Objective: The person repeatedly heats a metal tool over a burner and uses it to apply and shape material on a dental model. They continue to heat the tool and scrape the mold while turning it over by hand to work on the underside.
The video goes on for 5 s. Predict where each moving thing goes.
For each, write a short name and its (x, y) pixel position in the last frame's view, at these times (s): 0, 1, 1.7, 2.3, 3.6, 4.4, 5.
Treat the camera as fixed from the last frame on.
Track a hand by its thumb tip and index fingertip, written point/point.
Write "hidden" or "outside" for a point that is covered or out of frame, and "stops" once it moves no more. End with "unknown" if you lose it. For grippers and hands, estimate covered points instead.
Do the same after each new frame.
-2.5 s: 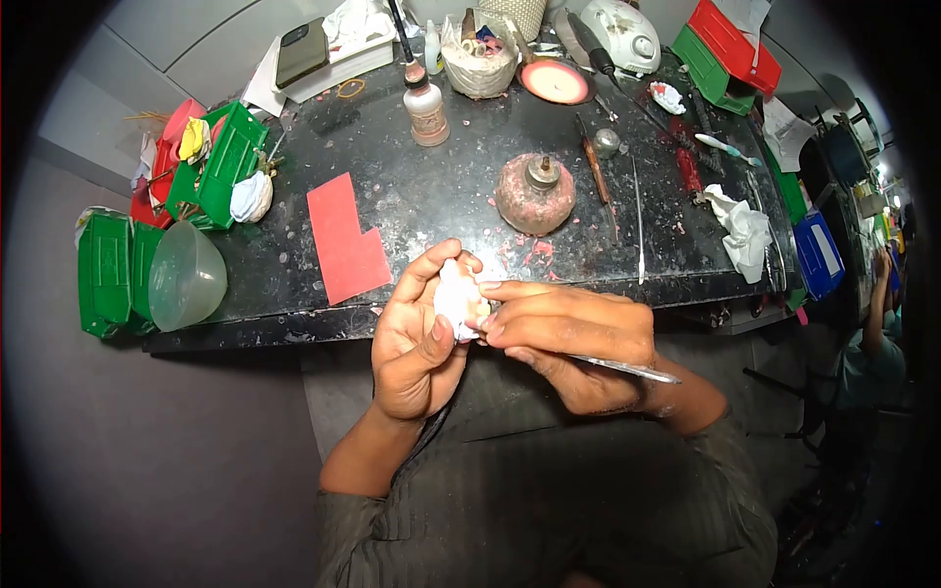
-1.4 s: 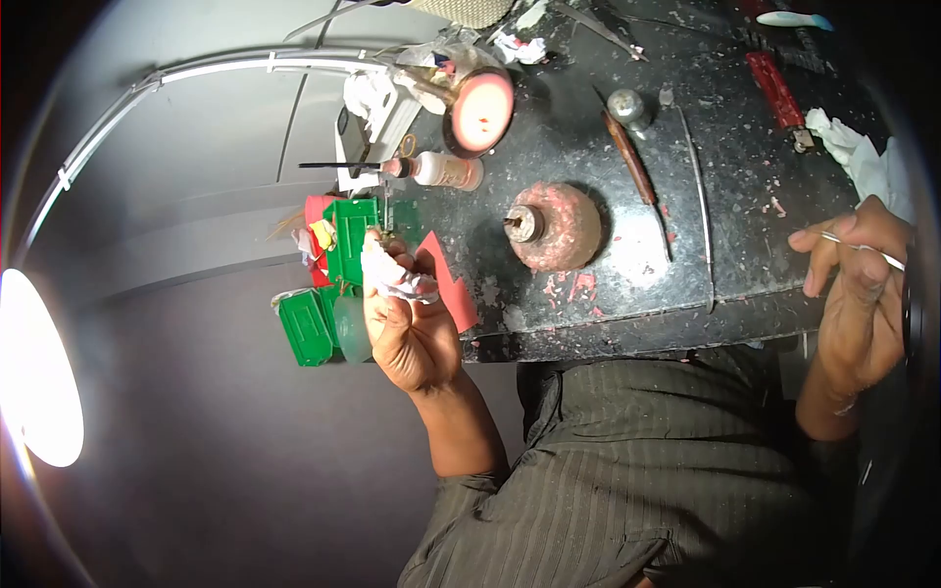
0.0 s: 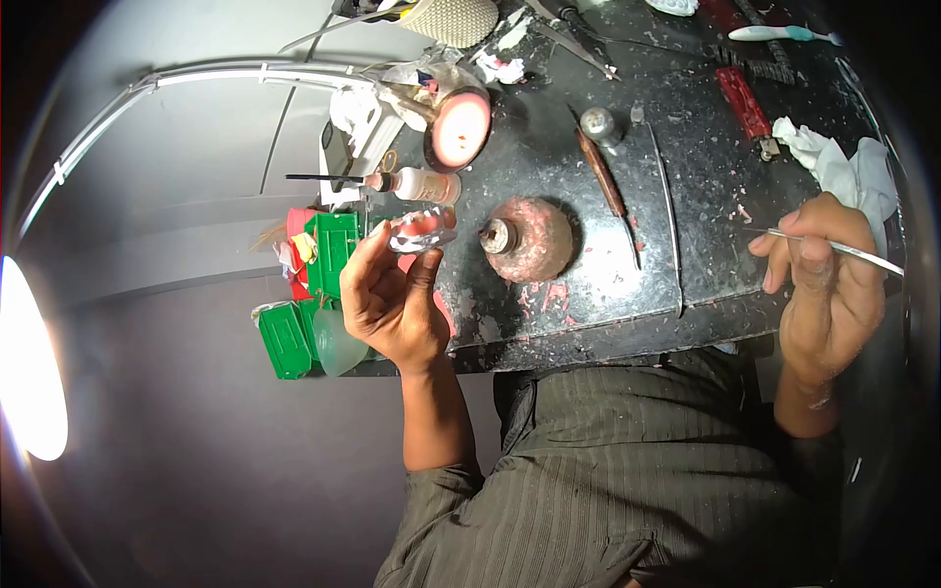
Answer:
white dental model with pink wax: (422, 229) (383, 339) (432, 235) (387, 342) (430, 241) (392, 363) (425, 224)
left hand: (434, 255)/(379, 232) (384, 362)/(334, 318) (443, 262)/(394, 236) (379, 371)/(334, 308) (423, 266)/(381, 236) (380, 388)/(334, 340) (421, 245)/(375, 213)
right hand: (809, 246)/(793, 223) (799, 221)/(780, 214) (797, 236)/(782, 223) (800, 233)/(784, 220) (794, 235)/(778, 222) (787, 224)/(771, 217) (793, 234)/(778, 221)

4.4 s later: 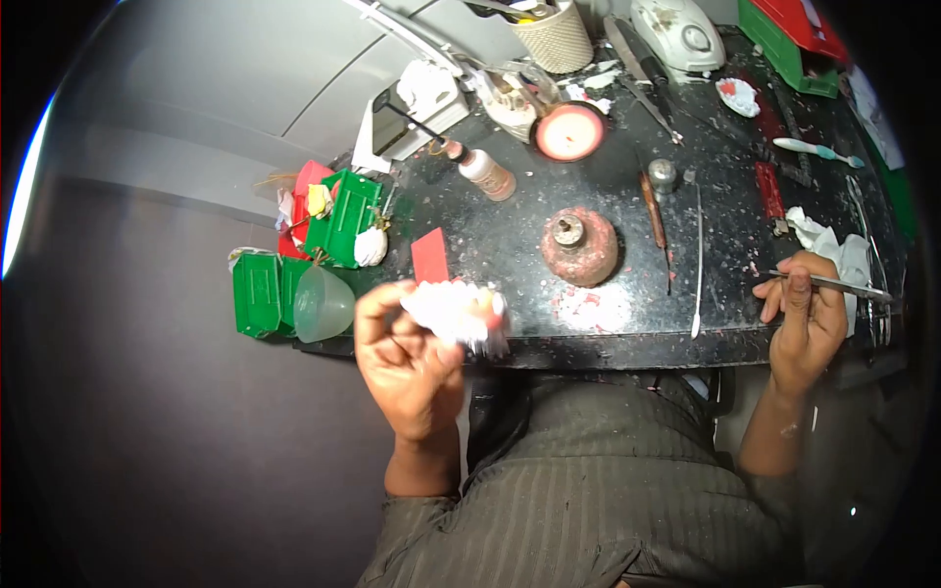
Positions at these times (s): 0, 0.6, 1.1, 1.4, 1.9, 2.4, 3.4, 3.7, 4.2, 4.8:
white dental model with pink wax: (459, 315) (517, 197) (529, 209) (435, 313) (437, 392) (450, 328) (469, 340) (471, 345) (459, 367) (432, 379)
left hand: (443, 337)/(391, 276) (501, 216)/(481, 168) (504, 234)/(491, 189) (427, 341)/(358, 266) (397, 420)/(376, 313) (414, 352)/(424, 269) (421, 323)/(497, 298) (421, 324)/(500, 302) (406, 347)/(490, 335) (376, 373)/(459, 332)

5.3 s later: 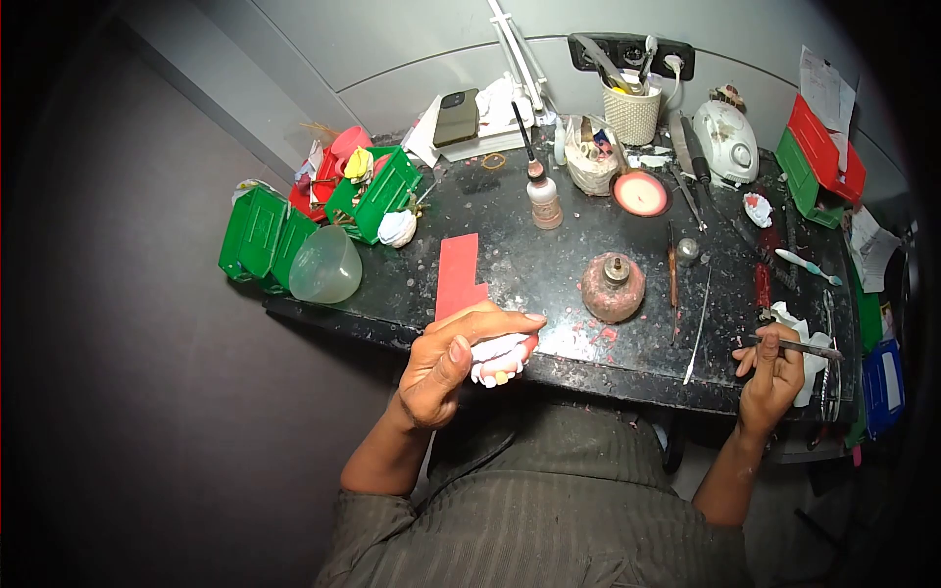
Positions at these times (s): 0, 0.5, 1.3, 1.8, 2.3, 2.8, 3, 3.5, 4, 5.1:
white dental model with pink wax: (501, 359) (498, 347) (481, 297) (486, 294) (473, 286) (492, 307) (475, 303) (466, 301) (470, 299) (505, 273)
flat metal wax carver: (791, 345) (791, 345) (791, 345) (792, 345) (758, 332) (724, 320) (723, 311) (709, 296) hidden hidden
thin metal wax spatula: (701, 323) (701, 323) (701, 323) (701, 323) (701, 323) (701, 323) (701, 323) (693, 323) hidden (710, 252)
left hand: (456, 339)/(529, 317) (465, 339)/(525, 304) (505, 334)/(495, 263) (514, 319)/(482, 270) (494, 310)/(448, 255) (515, 342)/(489, 268) (502, 338)/(469, 263) (492, 333)/(454, 265) (481, 332)/(471, 266) (462, 269)/(521, 252)

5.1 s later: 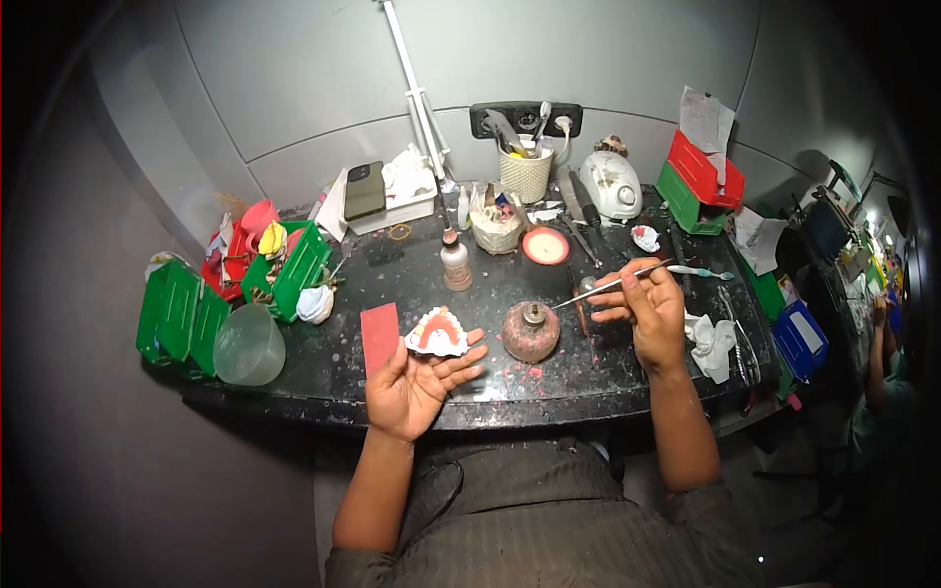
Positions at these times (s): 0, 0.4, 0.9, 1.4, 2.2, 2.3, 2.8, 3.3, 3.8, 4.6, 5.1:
white dental model with pink wax: (437, 334) (423, 344) (397, 360) (402, 349) (439, 342) (448, 347) (456, 346) (446, 342) stops
thin metal wax spatula: (613, 282) (617, 306) (633, 263) (619, 285) (602, 295) (605, 295) (598, 296) stops
left hand: (398, 334)/(447, 312) (384, 338)/(438, 318) (383, 343)/(422, 325) (375, 342)/(424, 319) (412, 361)/(425, 312) (444, 372)/(431, 316) (470, 377)/(436, 324) (446, 361)/(431, 323) (431, 359)/(435, 326) (431, 355)/(432, 326) (454, 366)/(422, 324)
right hand: (629, 273)/(622, 270) (620, 276)/(617, 259) (635, 276)/(621, 274) (619, 288)/(618, 274) (616, 292)/(608, 284) (615, 293)/(609, 284) (623, 288)/(614, 281) stops

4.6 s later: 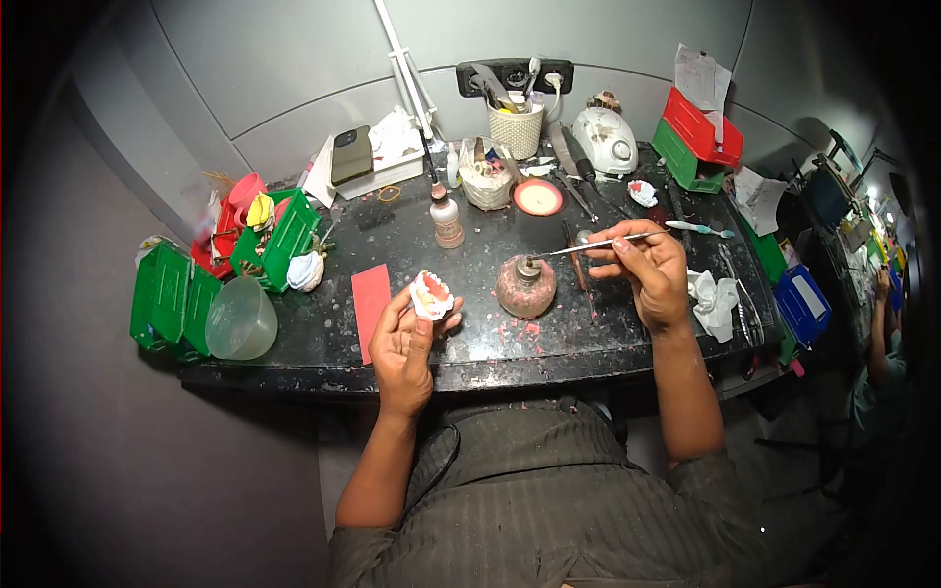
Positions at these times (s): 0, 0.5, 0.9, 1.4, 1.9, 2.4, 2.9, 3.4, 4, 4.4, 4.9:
white dental model with pink wax: (431, 295) (433, 297) (433, 299) (435, 299) (433, 300) (455, 321) (464, 334) stops
flat metal wax carver: hidden hidden hidden hidden hidden (662, 293) (585, 400) (567, 398) (563, 400) (567, 394) (569, 391)
thin metal wax spatula: (597, 244) (595, 244) (593, 245) (591, 245) (597, 302) stops
left hand: (422, 313)/(422, 283) (446, 323)/(412, 281) (444, 322)/(414, 280) (447, 324)/(413, 282) (439, 322)/(415, 282) (454, 347)/(443, 310) (489, 366)/(434, 325) (489, 369)/(430, 330) (490, 371)/(429, 335) (491, 369)/(429, 337) (497, 369)/(441, 339)

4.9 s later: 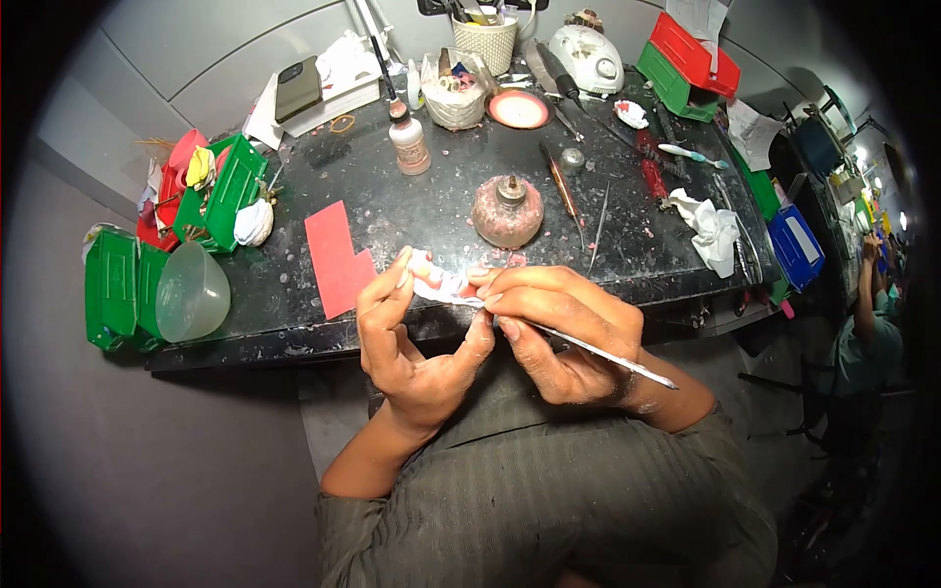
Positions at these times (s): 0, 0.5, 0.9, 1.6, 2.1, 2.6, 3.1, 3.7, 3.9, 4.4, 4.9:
white dental model with pink wax: (444, 281) (440, 280) (444, 280) (432, 262) (422, 250) (424, 246) (423, 247) (421, 246) (420, 246) (435, 250) (464, 284)
thin metal wax spatula: (600, 226) (600, 226) (600, 226) (600, 226) (632, 161) (621, 105) (606, 108) (609, 109) (603, 110) (601, 157) (575, 218)
left hand: (484, 314)/(413, 284) (484, 310)/(413, 285) (481, 309)/(415, 282) (467, 291)/(408, 252) (448, 275)/(396, 243) stops
right hand: (514, 315)/(501, 298) (505, 317)/(498, 295) (519, 311)/(509, 288) (613, 204)/(637, 211) (631, 185)/(633, 180) (615, 107)/(617, 99) (607, 111)/(607, 105) (608, 112)/(609, 105) (613, 112)/(611, 106) (615, 158)/(613, 149) (590, 222)/(587, 199)

